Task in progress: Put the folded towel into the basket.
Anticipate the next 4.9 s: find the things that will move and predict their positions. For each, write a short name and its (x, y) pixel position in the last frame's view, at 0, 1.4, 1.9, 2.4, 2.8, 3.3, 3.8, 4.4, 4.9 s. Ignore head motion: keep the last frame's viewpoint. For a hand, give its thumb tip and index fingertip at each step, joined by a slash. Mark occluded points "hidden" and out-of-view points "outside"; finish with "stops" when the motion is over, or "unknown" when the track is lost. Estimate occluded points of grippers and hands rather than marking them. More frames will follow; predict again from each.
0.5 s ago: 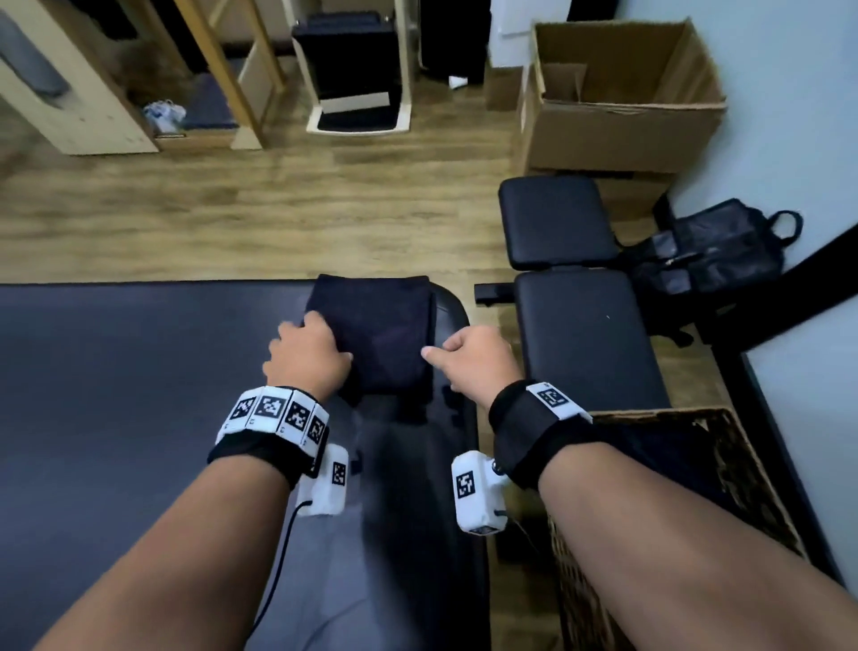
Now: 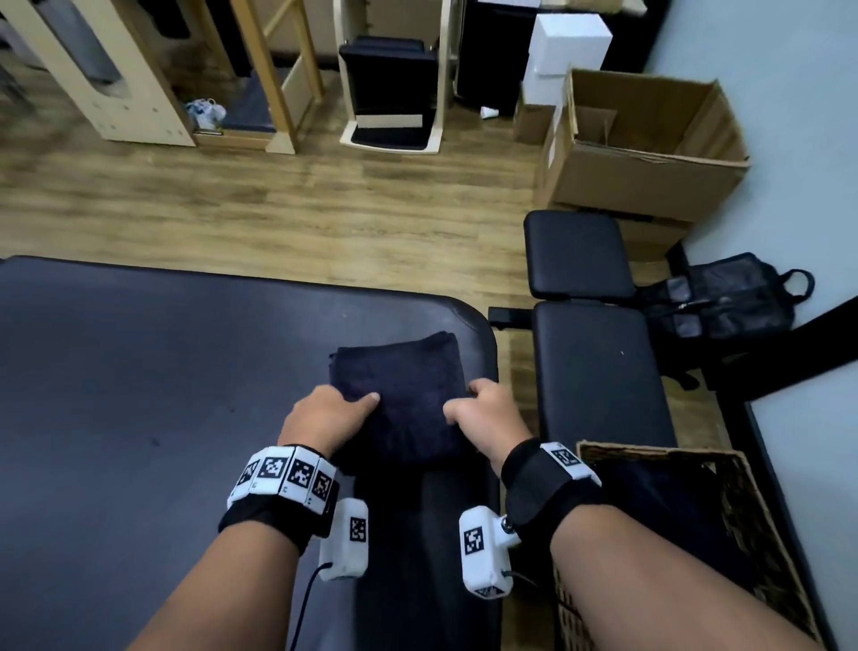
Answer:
folded dark navy towel: (399, 399) (763, 621) outside outside (745, 640) stops
folded dark navy towel: hidden (406, 404) (406, 404) (406, 404) (406, 404) (406, 404) (407, 435) (644, 529) (705, 540)
left hand: (374, 391)/(346, 409) (739, 579)/(718, 548) (714, 641)/(744, 602) outside/(725, 602) (723, 589)/(717, 578) (445, 445)/(442, 444) (386, 454)/(359, 458) (623, 495)/(614, 473) (697, 514)/(704, 491)
right hand: (447, 414)/(450, 403) outside outside outside outside (525, 463)/(521, 456) (447, 463)/(467, 425) (659, 572)/(665, 568) (715, 582)/(728, 566)

